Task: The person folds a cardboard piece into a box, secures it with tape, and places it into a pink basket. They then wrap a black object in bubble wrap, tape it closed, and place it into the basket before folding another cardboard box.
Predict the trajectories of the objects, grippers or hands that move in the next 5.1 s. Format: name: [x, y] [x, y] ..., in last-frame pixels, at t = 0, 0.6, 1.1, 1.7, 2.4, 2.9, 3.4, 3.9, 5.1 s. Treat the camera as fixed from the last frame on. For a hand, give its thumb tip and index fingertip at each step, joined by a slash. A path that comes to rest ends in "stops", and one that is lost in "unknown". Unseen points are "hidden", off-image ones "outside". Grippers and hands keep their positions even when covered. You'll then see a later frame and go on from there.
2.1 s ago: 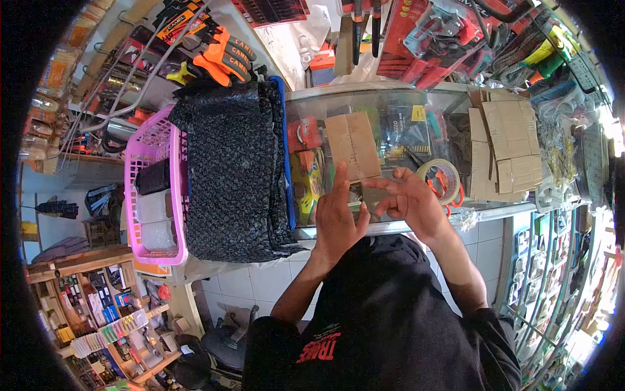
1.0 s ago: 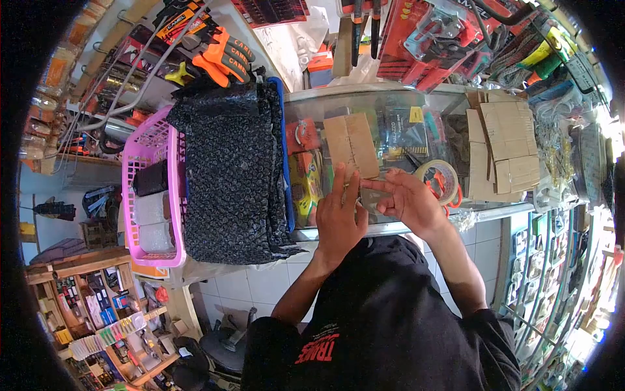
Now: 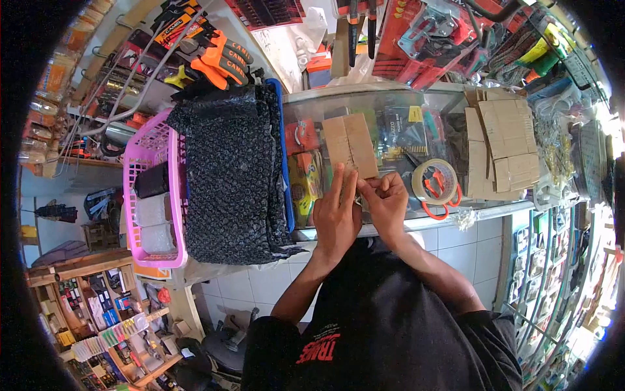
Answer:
small cardboard box: [350, 147] [349, 146] [349, 144] [349, 144] [352, 149] [368, 155] [372, 153] [345, 153] [345, 153]
left hand: [350, 203]/[352, 172] [350, 208]/[353, 172] [351, 204]/[353, 169] [360, 180]/[358, 172] [370, 185]/[344, 157] [371, 187]/[332, 142] [367, 180]/[380, 142] [419, 228]/[429, 207] [425, 174]/[418, 157]
right hand: [360, 181]/[380, 187] [361, 179]/[380, 188] [364, 183]/[370, 168] [371, 185]/[369, 172] [415, 191]/[422, 176] [452, 199]/[458, 189] [452, 193]/[456, 184] [457, 201]/[455, 187] [430, 219]/[436, 208]

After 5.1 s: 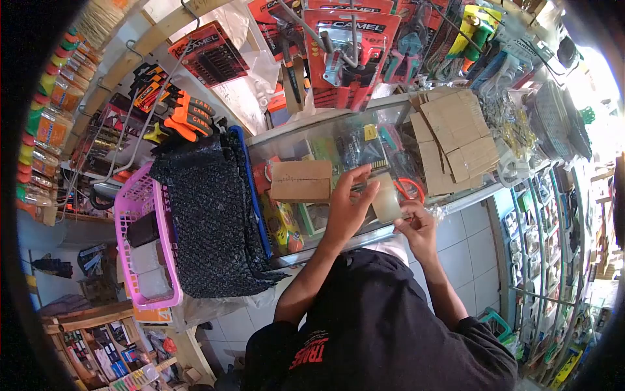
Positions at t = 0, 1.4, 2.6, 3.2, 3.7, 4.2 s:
roll of clear tape: [385, 197] [362, 211] [367, 209] [367, 207] [369, 211] [374, 211]
orange-handled scissors: [402, 187] [402, 187] [402, 187] [402, 187] [391, 191] [386, 192]
left hand: [375, 183]/[368, 170] [359, 191]/[362, 181] [356, 193]/[363, 188] [360, 189]/[366, 184] [369, 200]/[368, 193] [373, 203]/[369, 196]
right hand: [393, 223]/[397, 212] [370, 234]/[371, 225] [366, 227]/[375, 227] [366, 223]/[376, 227] [402, 208]/[407, 192] [395, 198]/[398, 188]

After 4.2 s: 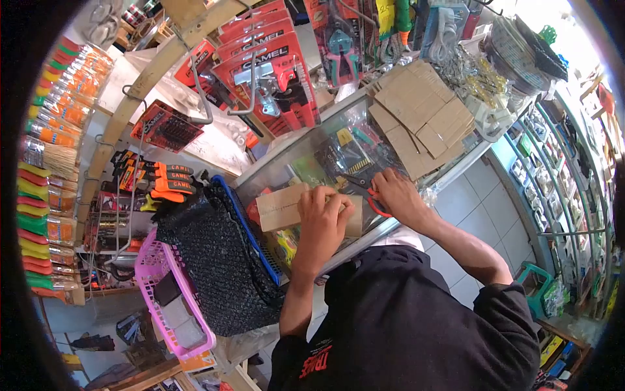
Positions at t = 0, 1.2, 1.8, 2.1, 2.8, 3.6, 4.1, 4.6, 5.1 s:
orange-handled scissors: [371, 191] [407, 206] [392, 210] [391, 208] [397, 203] [396, 199] [409, 183] [390, 187] [383, 189]
left hand: [351, 209]/[346, 203] [353, 208]/[347, 203] [354, 208]/[349, 204] [352, 209]/[349, 205] [356, 206]/[350, 202] [327, 226]/[319, 197] [365, 222]/[336, 198] [359, 233]/[362, 211] [363, 258]/[337, 212]
right hand: [381, 194]/[379, 184] [419, 224]/[412, 193] [396, 220]/[392, 192] [394, 219]/[390, 195] [402, 211]/[393, 191] [404, 209]/[398, 185] [407, 195]/[409, 170] [394, 197]/[398, 180] [393, 200]/[387, 181]

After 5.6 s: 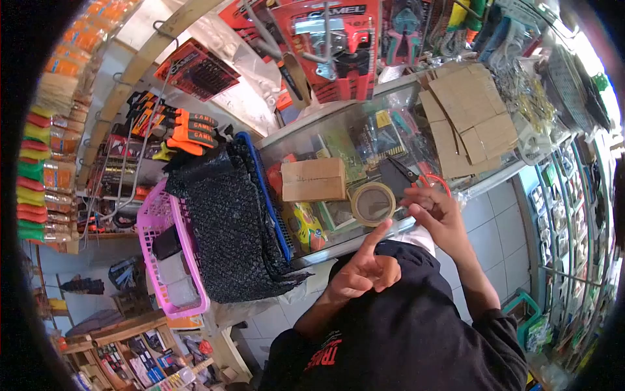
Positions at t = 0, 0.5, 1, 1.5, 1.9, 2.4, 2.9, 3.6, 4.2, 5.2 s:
left hand: [367, 288]/[388, 214] [375, 277]/[379, 211] [371, 274]/[376, 207] [348, 216]/[327, 187] [347, 199]/[329, 175] [347, 196]/[325, 173] [347, 197]/[331, 173] [346, 196]/[335, 174] stops
right hand: [411, 208]/[408, 190] [398, 216]/[385, 204] [388, 215]/[384, 194] [380, 204]/[382, 190] [366, 178]/[360, 164] [366, 168]/[357, 172] [365, 154]/[354, 171] [363, 151]/[350, 170] [346, 180]/[361, 177] [348, 181]/[355, 172]

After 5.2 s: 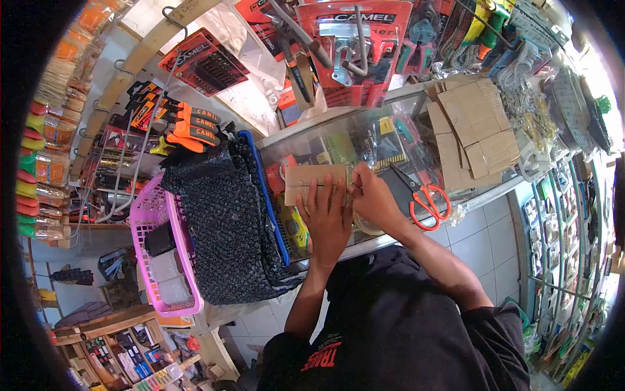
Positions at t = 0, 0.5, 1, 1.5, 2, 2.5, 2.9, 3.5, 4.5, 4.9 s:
left hand: [349, 206]/[340, 183] [349, 194]/[342, 184] [349, 186]/[341, 186] [347, 192]/[343, 187] [353, 195]/[345, 188] [349, 192]/[343, 186] [348, 188]/[343, 190] [350, 187]/[344, 190] [349, 190]/[344, 190] [352, 220]/[339, 170]
right hand: [351, 188]/[359, 180] [352, 188]/[358, 178] [354, 189]/[354, 178] [387, 178]/[391, 166] [408, 196]/[410, 187] [408, 200]/[410, 192] [412, 204]/[412, 198] [411, 207]/[412, 202] [415, 209]/[414, 203] [421, 213]/[419, 206]

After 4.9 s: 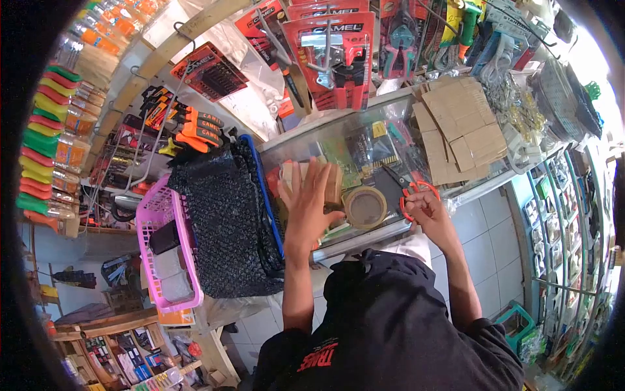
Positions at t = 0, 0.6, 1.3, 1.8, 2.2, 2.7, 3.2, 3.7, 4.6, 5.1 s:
small cardboard box: [311, 182] [323, 191] [341, 259] [355, 256] [355, 249] [344, 234] [383, 200] [387, 224] stops
roll of clear tape: [365, 207] [365, 207] [367, 210] [387, 145] stops
black bubble wrap sheet: [229, 220] [229, 220] [229, 220] [229, 220] [229, 220] [229, 219] [228, 216] [226, 221] [325, 201] [333, 206]
left hand: [343, 213]/[329, 166] [346, 206]/[322, 159] [355, 257]/[317, 219] [376, 254]/[354, 214] [382, 249]/[354, 210] [256, 270]/[235, 265] [224, 278]/[221, 278] [240, 297]/[236, 296] [370, 264]/[362, 259] [253, 187]/[242, 169]
right hand: [409, 205]/[408, 200] [422, 218]/[419, 211] [371, 229]/[355, 183] [391, 160]/[371, 117] [387, 215]/[365, 173] [369, 230]/[349, 195] [401, 207]/[393, 170] [293, 265]/[286, 245] [320, 159]/[313, 164] [316, 157]/[308, 159]

